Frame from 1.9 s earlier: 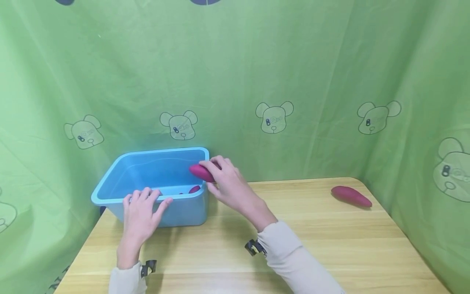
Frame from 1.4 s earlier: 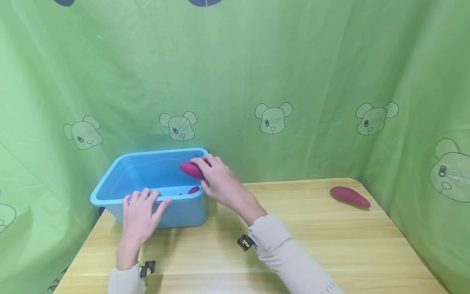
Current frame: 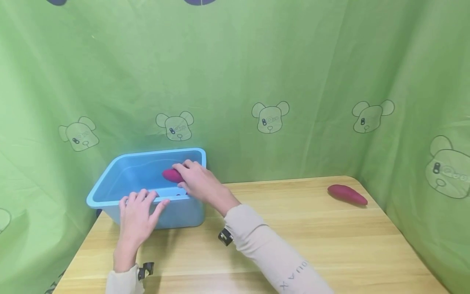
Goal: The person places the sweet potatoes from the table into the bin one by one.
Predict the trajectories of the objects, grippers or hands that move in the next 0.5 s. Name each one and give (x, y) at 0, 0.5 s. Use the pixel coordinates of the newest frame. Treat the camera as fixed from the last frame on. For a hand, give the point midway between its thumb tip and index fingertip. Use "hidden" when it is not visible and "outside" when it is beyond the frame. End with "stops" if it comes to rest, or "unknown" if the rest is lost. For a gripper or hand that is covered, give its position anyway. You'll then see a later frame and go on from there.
purple sweet potato: (176, 176) (178, 190)

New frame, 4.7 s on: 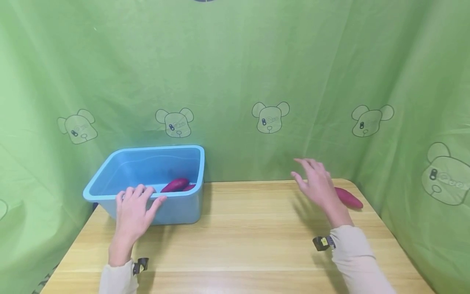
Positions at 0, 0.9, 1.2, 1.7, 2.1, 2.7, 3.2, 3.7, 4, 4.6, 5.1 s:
purple sweet potato: (344, 197) (344, 197) (344, 197) (344, 197) (344, 197) (344, 197) (333, 197) (335, 197) (336, 198) (337, 193) (336, 189)
right hand: (304, 165) (318, 168) (321, 169) (327, 171) (330, 175) (333, 183) (338, 190) (343, 194) (343, 195) (343, 191) (343, 184)

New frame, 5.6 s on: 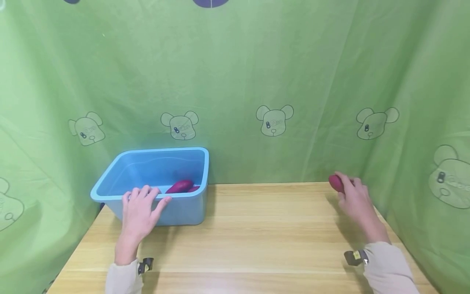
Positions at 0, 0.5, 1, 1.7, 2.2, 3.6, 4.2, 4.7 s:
purple sweet potato: (340, 185) (340, 181) (342, 178) (348, 174) (351, 173) (331, 172) (321, 174) (312, 175)
right hand: (347, 181) (348, 176) (350, 173) (356, 169) (359, 168) (339, 168) (329, 170) (320, 172)

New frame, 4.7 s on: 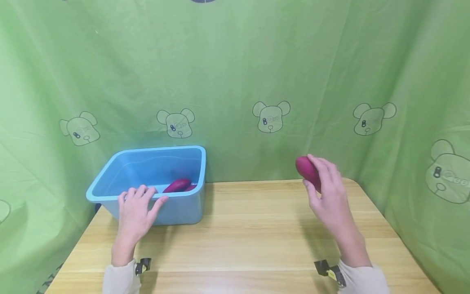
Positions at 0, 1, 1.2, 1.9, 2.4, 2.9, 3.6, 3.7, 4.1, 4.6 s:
purple sweet potato: (310, 172) (289, 177) (285, 177) (274, 182) (268, 183) (262, 184) (250, 185) (248, 184) (241, 183) (234, 181)
right hand: (317, 168) (296, 174) (293, 175) (282, 180) (276, 182) (269, 183) (259, 185) (257, 185) (251, 185) (243, 182)

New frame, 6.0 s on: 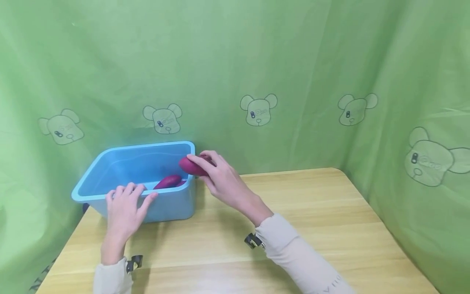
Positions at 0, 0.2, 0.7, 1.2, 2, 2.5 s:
purple sweet potato: (195, 166) (191, 166) (180, 165) (173, 168) (167, 174) (171, 178)
right hand: (207, 166) (202, 166) (193, 164) (186, 166) (180, 172) (179, 176)

